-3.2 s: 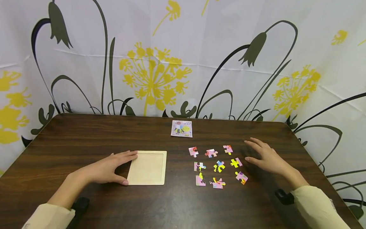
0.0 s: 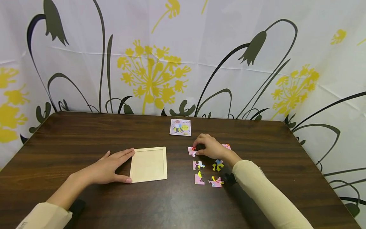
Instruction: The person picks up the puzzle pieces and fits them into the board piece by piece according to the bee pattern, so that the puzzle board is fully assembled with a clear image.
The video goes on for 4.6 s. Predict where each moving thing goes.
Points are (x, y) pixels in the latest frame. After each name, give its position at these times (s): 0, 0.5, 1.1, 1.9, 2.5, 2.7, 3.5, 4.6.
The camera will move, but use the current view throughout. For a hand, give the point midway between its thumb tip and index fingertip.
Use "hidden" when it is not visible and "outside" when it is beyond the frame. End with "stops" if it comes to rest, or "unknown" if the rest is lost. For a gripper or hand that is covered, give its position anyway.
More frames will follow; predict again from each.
pink corner puzzle piece with red patch: (192, 151) (192, 151) (192, 151) (192, 150) (184, 143) (177, 144) (167, 151) (146, 156)
right hand: (187, 150) (188, 150) (187, 149) (187, 149) (180, 144) (173, 145) (162, 148) (142, 153)

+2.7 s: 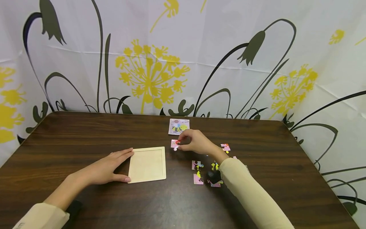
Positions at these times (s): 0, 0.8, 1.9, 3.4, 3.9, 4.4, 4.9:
pink corner puzzle piece with red patch: (176, 144) (166, 151) (144, 156) (138, 156) stops
right hand: (172, 144) (160, 148) (141, 153) (135, 155) (135, 155) (145, 149) (176, 147)

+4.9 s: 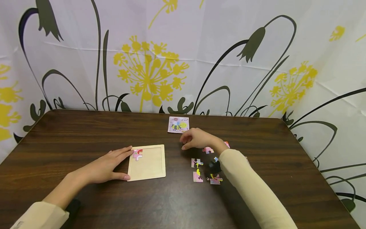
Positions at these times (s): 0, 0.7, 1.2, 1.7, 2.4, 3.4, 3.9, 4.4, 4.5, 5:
right hand: (175, 145) (203, 147) stops

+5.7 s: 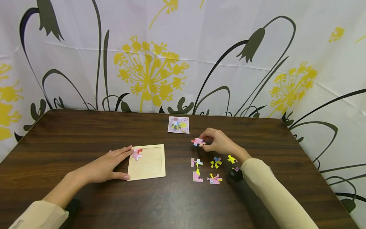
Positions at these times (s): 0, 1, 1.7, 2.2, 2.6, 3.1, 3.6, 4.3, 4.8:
pink edge puzzle piece with red tab: (198, 142) (156, 148) (146, 152) stops
right hand: (194, 143) (153, 148) (144, 151) (143, 152) (144, 152) (142, 152) (141, 154) (142, 154) (151, 149)

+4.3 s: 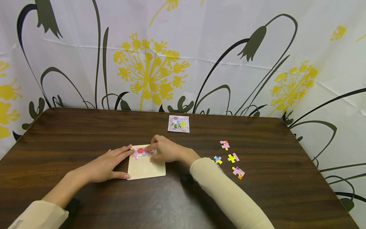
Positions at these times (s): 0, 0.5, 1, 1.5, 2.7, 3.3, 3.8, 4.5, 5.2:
right hand: (142, 154) (151, 148) (178, 142) (211, 140) (219, 144) stops

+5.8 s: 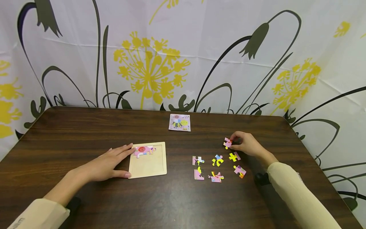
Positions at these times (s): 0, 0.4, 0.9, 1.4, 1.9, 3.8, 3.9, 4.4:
pink corner puzzle piece with yellow tab: (228, 142) (228, 142) (230, 143) (229, 142) (222, 139) (169, 143) (168, 144) (158, 150)
right hand: (222, 144) (221, 144) (223, 143) (223, 143) (216, 139) (165, 139) (164, 140) (154, 145)

